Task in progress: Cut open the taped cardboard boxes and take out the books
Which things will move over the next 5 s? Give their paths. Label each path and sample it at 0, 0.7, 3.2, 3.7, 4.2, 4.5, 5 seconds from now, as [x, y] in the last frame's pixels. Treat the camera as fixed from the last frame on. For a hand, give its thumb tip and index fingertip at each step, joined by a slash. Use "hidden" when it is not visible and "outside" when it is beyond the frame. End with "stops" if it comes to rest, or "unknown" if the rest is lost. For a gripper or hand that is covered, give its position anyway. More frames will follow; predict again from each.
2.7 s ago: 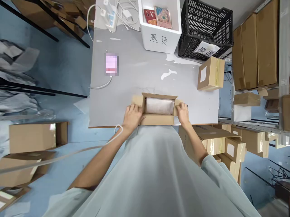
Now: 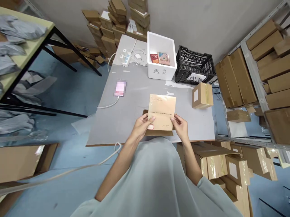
tan book with colorful semicircles: [161, 112] [164, 120] [153, 112] [163, 111] [169, 111] [164, 109] [162, 110]
right hand: [172, 117]/[170, 115] [172, 119]/[168, 118] [143, 119]/[148, 119] [166, 109]/[165, 112] unknown

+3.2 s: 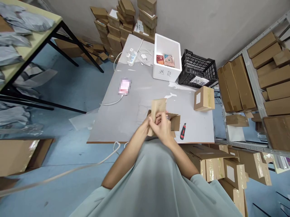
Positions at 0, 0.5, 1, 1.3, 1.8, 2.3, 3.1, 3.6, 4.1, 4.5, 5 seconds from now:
opened cardboard box: [171, 123] [171, 123] [171, 123] [171, 123] [171, 123] [171, 123] [171, 123] [171, 123] [161, 126] [131, 149] outside
tan book with colorful semicircles: [158, 112] [167, 111] [172, 112] [167, 110] [165, 111] [165, 109] [167, 89] [168, 60] stops
white foam wrapping sheet: hidden hidden [160, 123] [160, 123] [160, 123] [160, 123] [160, 123] [160, 123] [160, 124] [135, 140] outside
right hand: [150, 118]/[155, 118] [172, 109]/[170, 113] unknown

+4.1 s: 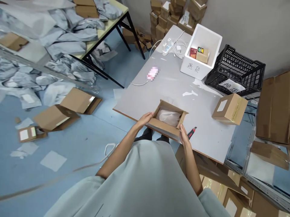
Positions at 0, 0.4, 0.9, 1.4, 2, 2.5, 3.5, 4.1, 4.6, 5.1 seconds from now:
opened cardboard box: [167, 119] [131, 128] outside outside outside outside hidden hidden hidden hidden
white foam wrapping sheet: [169, 117] [139, 122] [24, 139] outside outside hidden hidden hidden hidden hidden
taped cardboard box: hidden hidden hidden hidden hidden hidden hidden [196, 207] [196, 207] [199, 195]
left hand: [155, 112]/[155, 115] [122, 121]/[129, 120] outside/[24, 142] outside outside outside outside [116, 154]/[125, 148] [172, 174]/[174, 169] [196, 189]/[199, 185]
right hand: [180, 124]/[178, 121] [157, 131]/[158, 128] [62, 134]/[79, 126] outside outside outside outside/[20, 153] [120, 177]/[134, 167] [175, 193]/[179, 183] [192, 204]/[192, 200]

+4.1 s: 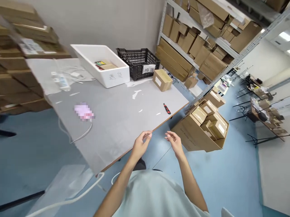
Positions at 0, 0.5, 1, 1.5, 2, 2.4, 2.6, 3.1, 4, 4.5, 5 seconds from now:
taped cardboard box: [198, 116] [198, 116] [196, 119] [190, 124] [195, 124] [197, 112] [185, 105] [154, 104] [145, 106] stops
taped cardboard box: [201, 112] [201, 112] [201, 112] [201, 112] [201, 112] [201, 112] [201, 112] [201, 112] [195, 117] [195, 120] [199, 109]
left hand: [152, 134]/[151, 135] [178, 113]/[177, 114] [194, 118]/[193, 117] [190, 120]/[188, 119] [194, 121]/[191, 119] [193, 106]/[189, 105] [180, 98]/[178, 97] [153, 94]/[150, 93] [193, 118]/[191, 115] [194, 117]/[192, 115] [196, 101]/[195, 99]
right hand: [167, 135]/[166, 133] [187, 117]/[185, 117] [200, 124]/[199, 125] [194, 127]/[195, 129] [202, 123]/[200, 126] [207, 111]/[205, 114] [194, 103]/[193, 106] [162, 105]/[163, 106] [197, 121]/[196, 121] [201, 121]/[200, 123] [204, 112]/[202, 114]

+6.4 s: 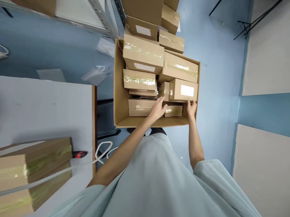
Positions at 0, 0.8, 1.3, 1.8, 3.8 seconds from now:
taped cardboard box: [184, 91] [173, 93] [43, 118] outside hidden
left hand: [165, 105]/[166, 97] [164, 100]/[156, 91] [4, 147]/outside outside [165, 113]/[162, 110]
right hand: [188, 101]/[190, 99] [183, 103]/[186, 101] [87, 138]/[107, 113] outside/[6, 139] [177, 112]/[179, 112]

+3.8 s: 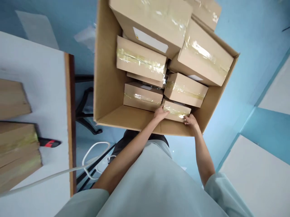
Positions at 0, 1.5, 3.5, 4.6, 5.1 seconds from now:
taped cardboard box: [176, 112] outside outside stops
left hand: [169, 112]/[166, 107] outside outside outside outside
right hand: [183, 115]/[186, 115] outside unknown

